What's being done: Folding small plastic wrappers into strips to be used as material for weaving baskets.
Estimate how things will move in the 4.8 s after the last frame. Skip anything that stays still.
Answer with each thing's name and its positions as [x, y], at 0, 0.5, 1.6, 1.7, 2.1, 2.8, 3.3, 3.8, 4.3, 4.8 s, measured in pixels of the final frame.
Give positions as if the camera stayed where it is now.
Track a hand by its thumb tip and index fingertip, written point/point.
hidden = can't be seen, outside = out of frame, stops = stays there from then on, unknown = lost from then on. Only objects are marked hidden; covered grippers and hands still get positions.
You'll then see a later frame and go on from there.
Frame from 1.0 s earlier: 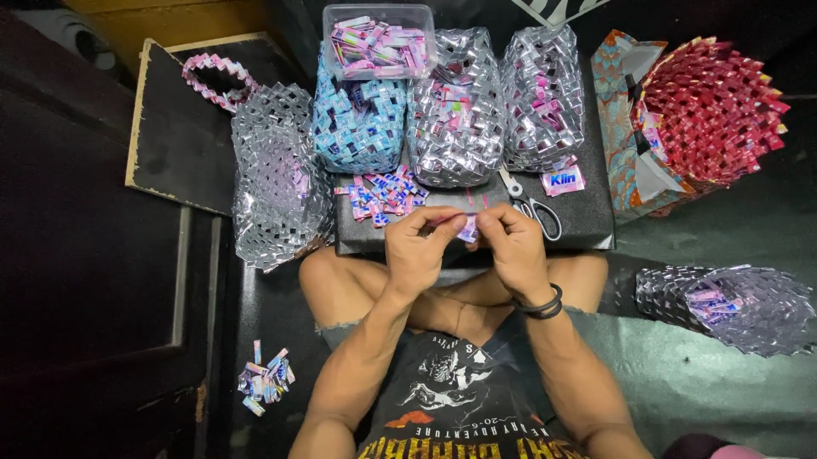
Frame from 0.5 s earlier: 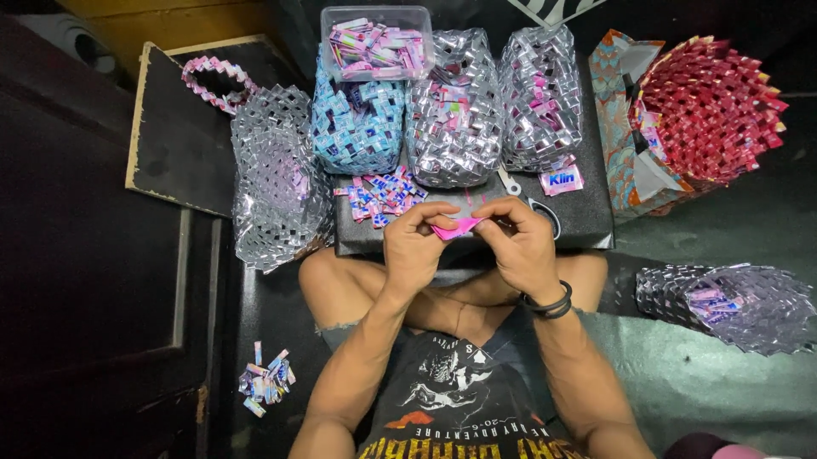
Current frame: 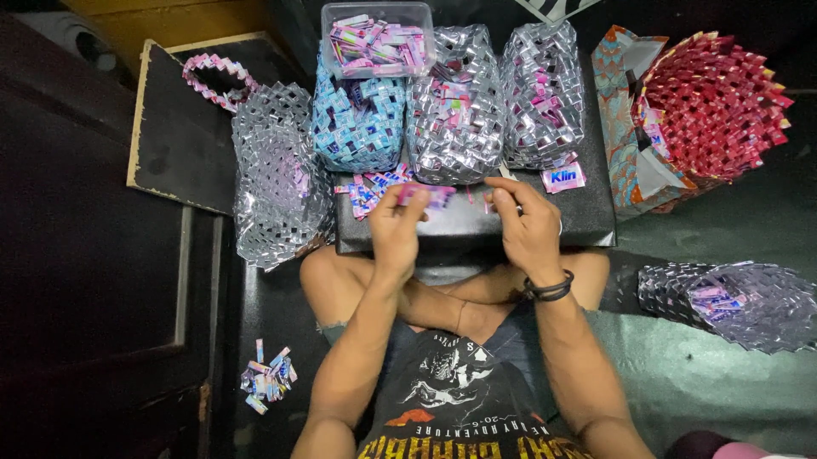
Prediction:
small pink plastic wrapper: [426, 196] [418, 199] [427, 203] [426, 204] [429, 206] [440, 215] [461, 218] [445, 215] [448, 225] [451, 232]
left hand: [427, 191]/[424, 189] [415, 197]/[412, 194] [424, 201]/[422, 199] [425, 202]/[423, 200] [427, 203]/[425, 201] [440, 210]/[437, 209] [454, 214]/[465, 199] [464, 218]/[469, 214] [459, 222]/[449, 212] [442, 217]/[448, 219]
right hand: [497, 191]/[485, 184] [476, 237]/[484, 215] [454, 227]/[465, 203] [450, 232]/[465, 204] [451, 238]/[460, 211] [470, 228]/[467, 218] [484, 204]/[491, 191] [477, 215]/[471, 219] [476, 213]/[477, 206] [473, 218]/[467, 215]

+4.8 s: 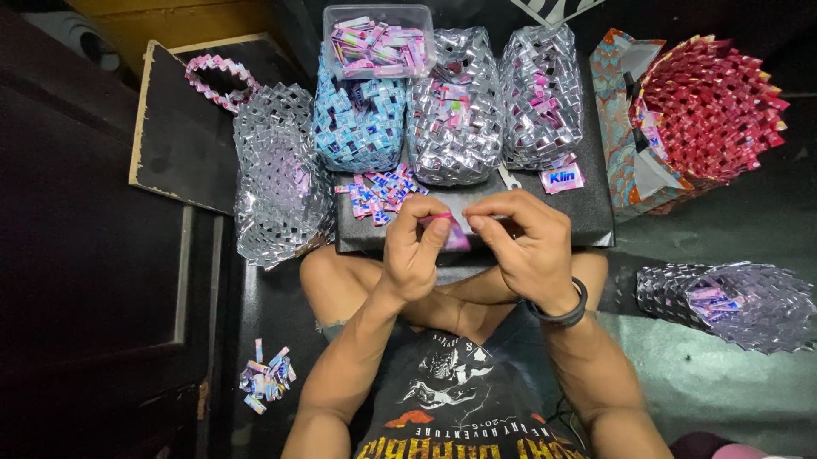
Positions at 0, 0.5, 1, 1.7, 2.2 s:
right hand: [474, 217]/[468, 214] [467, 225]/[469, 226] stops

